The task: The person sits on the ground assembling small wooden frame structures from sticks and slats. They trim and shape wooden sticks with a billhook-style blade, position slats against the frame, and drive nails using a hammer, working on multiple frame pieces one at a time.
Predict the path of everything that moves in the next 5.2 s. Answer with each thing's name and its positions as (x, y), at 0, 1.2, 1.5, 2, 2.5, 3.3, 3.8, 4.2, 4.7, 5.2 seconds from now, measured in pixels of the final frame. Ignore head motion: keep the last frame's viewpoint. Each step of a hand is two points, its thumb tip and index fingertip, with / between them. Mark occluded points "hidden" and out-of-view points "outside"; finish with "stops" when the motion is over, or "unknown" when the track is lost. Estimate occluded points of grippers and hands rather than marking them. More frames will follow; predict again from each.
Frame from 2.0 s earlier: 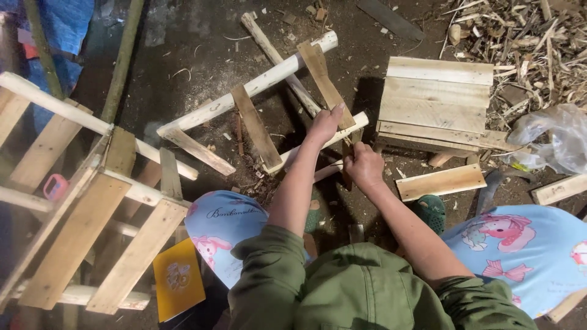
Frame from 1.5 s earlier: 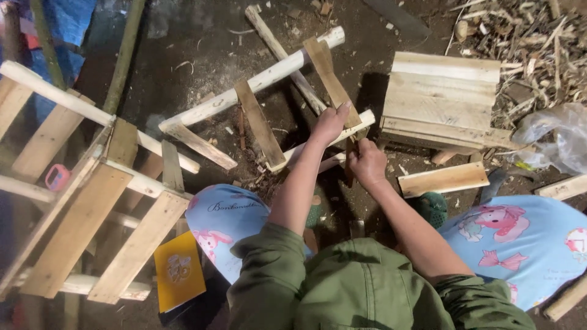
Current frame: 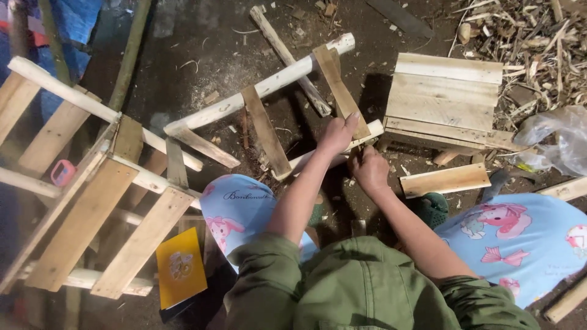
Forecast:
left hand: (358, 115)/(353, 135) (354, 117)/(354, 137) (353, 119)/(352, 138) (347, 113)/(352, 136) (346, 113)/(351, 130) (351, 115)/(348, 130) (355, 122)/(349, 130) (354, 122)/(348, 129) (355, 121)/(347, 130) (357, 122)/(343, 103)
right hand: (355, 161)/(365, 161) (375, 146)/(377, 140) (366, 148)/(373, 142) (366, 139)/(369, 138) (364, 137)/(366, 136) (366, 136)/(367, 136) (366, 137)/(367, 137) stops

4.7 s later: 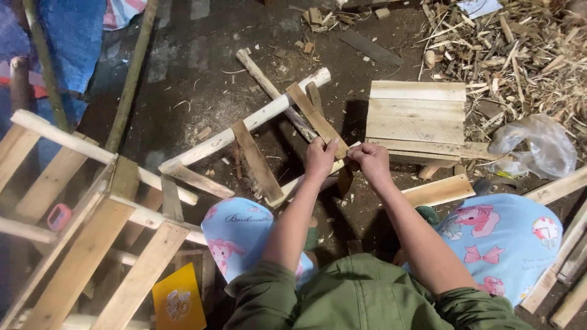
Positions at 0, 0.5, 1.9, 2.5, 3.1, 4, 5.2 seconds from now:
left hand: (336, 140)/(329, 149) (337, 141)/(323, 124) (338, 143)/(328, 124) (333, 144)/(320, 135) (334, 142)/(330, 149) (338, 145)/(333, 149) (321, 147)/(315, 150)
right hand: (350, 154)/(349, 154) (351, 155)/(349, 155) (349, 152)/(349, 153) (349, 154)/(349, 154) (348, 154)/(349, 155) (351, 153)/(350, 154) (475, 319)/(490, 320)

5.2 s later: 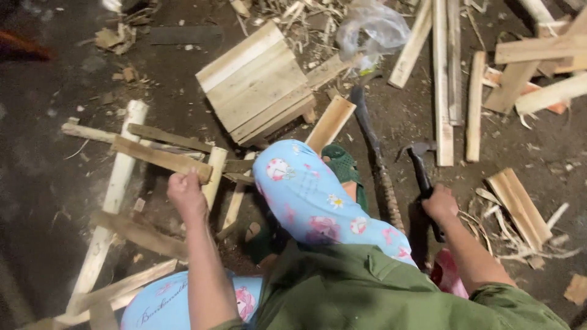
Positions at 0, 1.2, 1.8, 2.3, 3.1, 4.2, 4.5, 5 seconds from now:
claw hammer: (425, 183) (329, 56) (228, 186) (230, 182) (227, 186) (223, 190) (226, 189) (256, 170)
thin wooden slat: (161, 159) (174, 151) (165, 152) (166, 150) (164, 150) (170, 146) (162, 149) (167, 151)
left hand: (197, 170)/(194, 176) (211, 162)/(210, 163) (210, 163)/(206, 167) (209, 158)/(207, 164) (206, 158)/(206, 164) (204, 152)/(210, 159) (201, 156)/(205, 163) (211, 174)/(209, 168)
right hand: (425, 200)/(436, 192) (335, 88)/(329, 83) (237, 183)/(237, 174) (241, 180)/(243, 172) (238, 183)/(241, 179) (243, 185)/(236, 177) (240, 184)/(237, 174) (263, 162)/(262, 160)

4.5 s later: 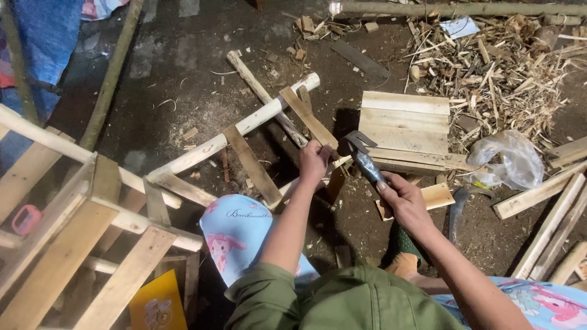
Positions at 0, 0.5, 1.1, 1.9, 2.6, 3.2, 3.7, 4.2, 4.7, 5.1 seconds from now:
claw hammer: (376, 178) (389, 183) (384, 181) (421, 147) (421, 158) stops
left hand: (330, 146)/(326, 153) (327, 163)/(326, 157) (331, 166)/(329, 163) stops
right hand: (380, 182)/(375, 175) (391, 182)/(386, 180) (382, 183)/(378, 181) (420, 158)/(424, 143) (341, 153)/(342, 152) stops

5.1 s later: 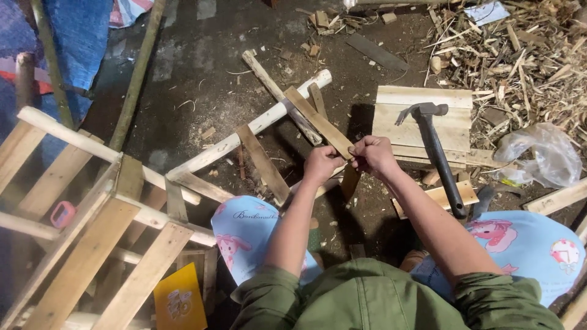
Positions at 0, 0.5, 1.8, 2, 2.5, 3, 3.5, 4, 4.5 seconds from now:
claw hammer: (437, 154) (437, 154) (437, 154) (437, 154) (437, 154) (434, 143) (435, 138) (379, 169) (371, 170)
left hand: (344, 163)/(340, 160) (343, 163)/(339, 160) (343, 142)/(336, 154) (341, 140)/(335, 147) (338, 138)/(332, 147) (337, 139)/(329, 147) (336, 137)/(329, 145) stops
right hand: (353, 151)/(353, 148) (354, 152)/(355, 149) (353, 149)/(354, 150) (352, 150)/(354, 150) (361, 143)/(362, 142) (427, 147)/(439, 141) (425, 129)/(429, 131) (372, 173)/(372, 163) (368, 174)/(367, 166)

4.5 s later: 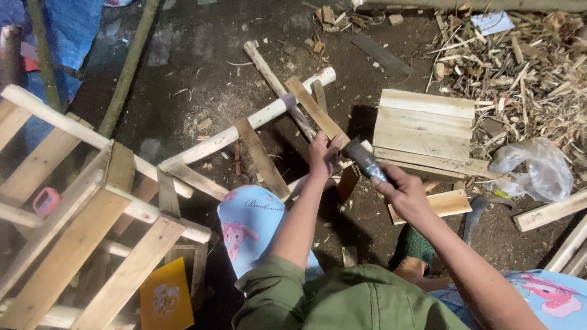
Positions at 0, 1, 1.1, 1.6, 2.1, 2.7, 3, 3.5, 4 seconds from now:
claw hammer: (380, 176) (380, 174) (387, 175) (394, 167) (389, 167) (387, 167) (386, 168) (390, 168) (375, 175)
right hand: (374, 179)/(373, 171) (373, 174)/(371, 168) (380, 172)/(376, 163) (390, 163)/(384, 162) (386, 165)/(384, 166) (381, 166)/(377, 161) (385, 167)/(381, 166) (385, 161)/(380, 167) (376, 173)/(374, 181)

